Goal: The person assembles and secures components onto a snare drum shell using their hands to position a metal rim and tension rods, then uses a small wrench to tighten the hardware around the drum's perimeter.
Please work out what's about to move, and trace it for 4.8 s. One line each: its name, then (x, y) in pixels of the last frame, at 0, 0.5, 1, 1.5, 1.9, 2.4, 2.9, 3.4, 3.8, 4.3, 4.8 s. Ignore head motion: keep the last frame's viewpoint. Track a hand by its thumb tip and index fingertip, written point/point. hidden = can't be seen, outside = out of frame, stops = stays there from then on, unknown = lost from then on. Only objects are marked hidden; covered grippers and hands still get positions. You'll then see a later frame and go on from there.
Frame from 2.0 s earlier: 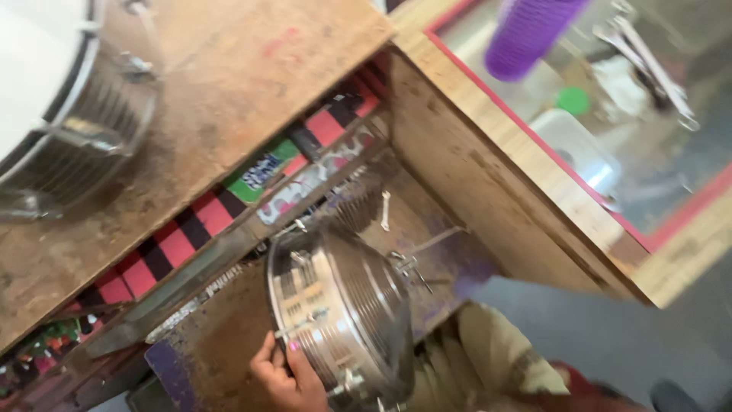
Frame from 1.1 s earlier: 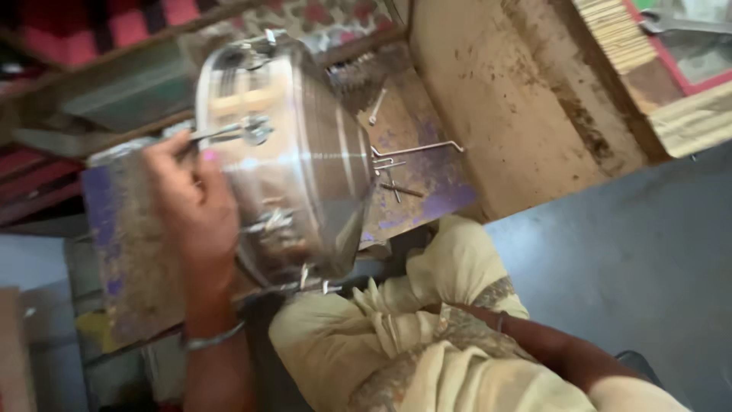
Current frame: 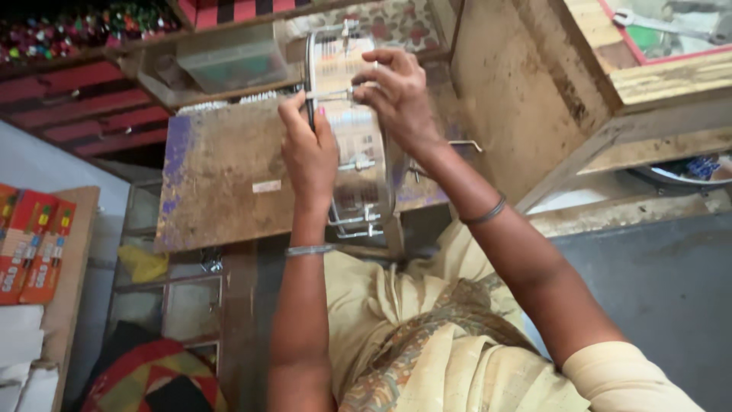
steel drum shell with rim: (349, 132) (349, 134) (364, 157) (359, 174) (357, 161) (341, 130) (342, 113) (339, 109) (342, 108) (340, 107) (347, 115)
left hand: (318, 109)/(301, 93) (314, 137)/(295, 120) (340, 198)/(314, 181) (345, 221)/(328, 204) (341, 209)/(323, 192) (314, 156)/(298, 139) (318, 115)/(301, 91) (319, 108)/(300, 85) (318, 109)/(302, 85) (319, 108)/(301, 84) (327, 110)/(309, 85)
right hand: (356, 93)/(360, 81) (366, 105)/(364, 92) (359, 108)/(360, 86) (341, 142)/(342, 128) (336, 131)/(338, 118) (360, 134)/(360, 105) (369, 180)/(371, 162) (366, 176)/(370, 158) (365, 172)/(368, 157) (364, 175)/(368, 159) (407, 123)/(453, 50)

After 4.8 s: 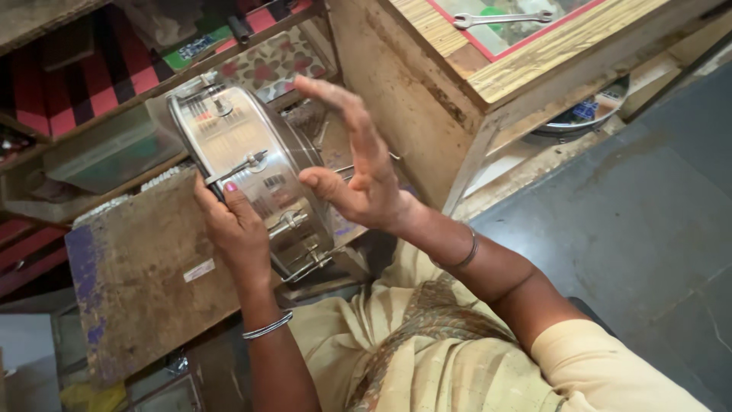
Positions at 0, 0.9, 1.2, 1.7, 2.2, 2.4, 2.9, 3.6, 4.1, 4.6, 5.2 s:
steel drum shell with rim: (252, 181) (240, 177) (237, 181) (231, 180) (231, 182) (232, 184) (232, 186) (234, 185) (241, 194) (238, 195) (235, 191)
left hand: (229, 186)/(200, 168) (224, 186)/(194, 163) (219, 189)/(189, 167) (211, 195)/(183, 177) (210, 196)/(180, 177) (210, 195)/(181, 178) (212, 201)/(180, 181) (213, 206)/(181, 186) (190, 162)/(146, 142) (176, 178)/(142, 150) (179, 192)/(147, 163)
right hand: (300, 186)/(312, 106) (298, 230)/(295, 212) (297, 233)/(292, 213) (290, 231)/(284, 218) (289, 235)/(284, 218) (288, 238)/(281, 220) (289, 237)/(281, 225) (297, 242)/(290, 232) (300, 263)/(295, 250) (281, 243)/(263, 202) (284, 261)/(260, 212)

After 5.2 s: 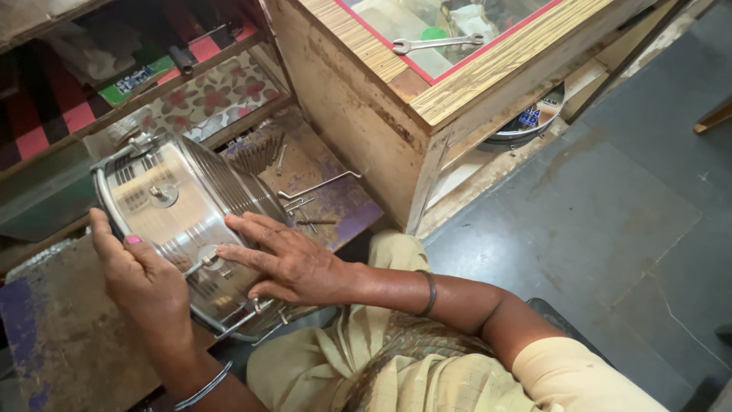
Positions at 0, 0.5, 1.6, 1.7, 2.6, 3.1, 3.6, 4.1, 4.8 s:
left hand: (129, 235)/(90, 206) (129, 238)/(90, 211) (128, 229)/(118, 212) (122, 232)/(112, 213) (127, 246)/(116, 232) (124, 250)/(117, 236) (126, 248)/(112, 233) (130, 247)/(113, 232) (117, 250)/(100, 237)
right hand: (250, 298)/(220, 249) (249, 297)/(220, 250) (324, 166)/(323, 145) (329, 191)/(327, 180) (313, 209)/(314, 205) (311, 211)/(312, 207) (305, 208)/(304, 205) (292, 223)/(292, 219) (309, 216)/(306, 211)

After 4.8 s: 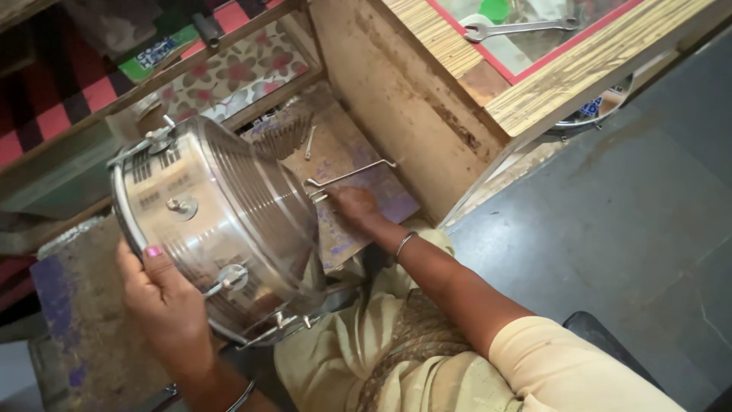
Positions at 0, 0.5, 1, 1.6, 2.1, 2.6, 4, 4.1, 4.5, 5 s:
steel drum shell with rim: (217, 229) (221, 227) (229, 225) (233, 224) (236, 221) (243, 225) (237, 230) stops
hooked metal tension rod: hidden hidden hidden hidden (354, 184) (370, 203) hidden hidden (395, 278) (396, 284)
left hand: (154, 249)/(135, 232) (157, 244)/(138, 226) (170, 238)/(149, 216) (179, 236)/(156, 215) (183, 232)/(159, 208) (195, 231)/(169, 207) (191, 233)/(164, 208) (192, 234)/(165, 208) (195, 230)/(169, 206) (195, 228)/(170, 204)
right hand: (334, 202)/(332, 196) (339, 202)/(337, 196) (349, 192)/(356, 187) (341, 165)/(352, 161) (350, 172)/(349, 165) (360, 179)/(362, 180) (396, 287)/(391, 282) stops

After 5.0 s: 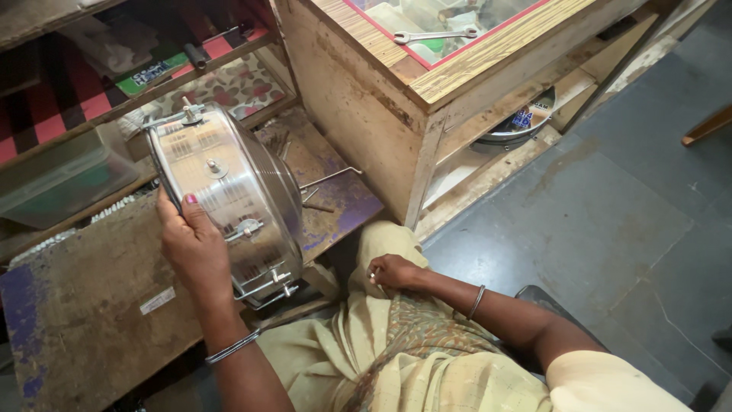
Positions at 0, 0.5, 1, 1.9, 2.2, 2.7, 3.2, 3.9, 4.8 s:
steel drum shell with rim: (226, 204) (228, 202) (237, 200) (233, 201) (238, 203) (235, 200) (237, 205) (241, 206) (226, 211)
hooked metal tension rod: (376, 282) (377, 279) (363, 244) (165, 153) (183, 159) (181, 159) (201, 165) (204, 172) (190, 178)
left hand: (188, 197)/(166, 178) (191, 195)/(168, 175) (199, 195)/(174, 182) (198, 191)/(170, 176) (205, 192)/(177, 178) (202, 193)/(173, 178) (199, 191)/(167, 177) (203, 198)/(165, 178) (183, 203)/(137, 180)
right hand: (373, 281)/(371, 277) (368, 273)/(367, 272) (367, 244)/(367, 245) (125, 138)/(130, 142) (149, 160)/(153, 160) (149, 159)/(152, 154) (173, 168)/(185, 164) (191, 152)/(193, 147) (238, 147)/(229, 134)

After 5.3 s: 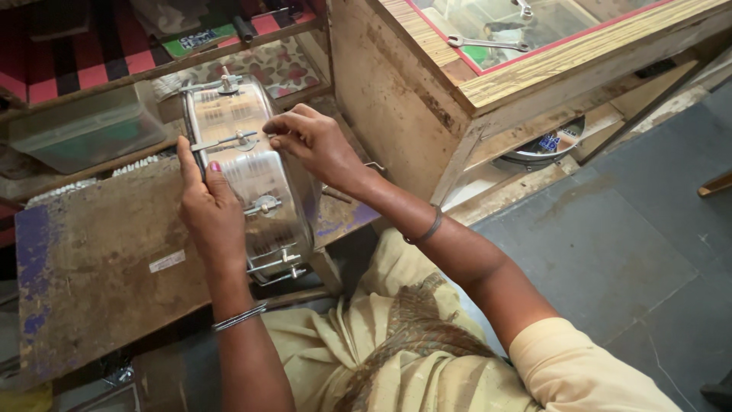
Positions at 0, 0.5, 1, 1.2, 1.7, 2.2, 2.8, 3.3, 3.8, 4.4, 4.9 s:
hooked metal tension rod: (224, 141) (225, 142) (224, 144) (223, 148) (215, 152) (211, 152) (217, 151) stops
left hand: (212, 165)/(176, 136) (211, 166)/(175, 137) (211, 168)/(177, 140) (212, 174)/(177, 144) (205, 177)/(169, 151) (201, 177)/(164, 150) (205, 173)/(167, 146) (206, 178)/(170, 149) (210, 174)/(174, 145) stops
right hand: (273, 142)/(269, 127) (265, 142)/(264, 129) (262, 135)/(260, 125) (260, 136)/(259, 129) (252, 141)/(251, 130) (250, 148)/(247, 133) (254, 142)/(255, 132) (254, 144)/(253, 132) (254, 135)/(258, 130) (251, 137)/(256, 130) (256, 142)/(258, 133)

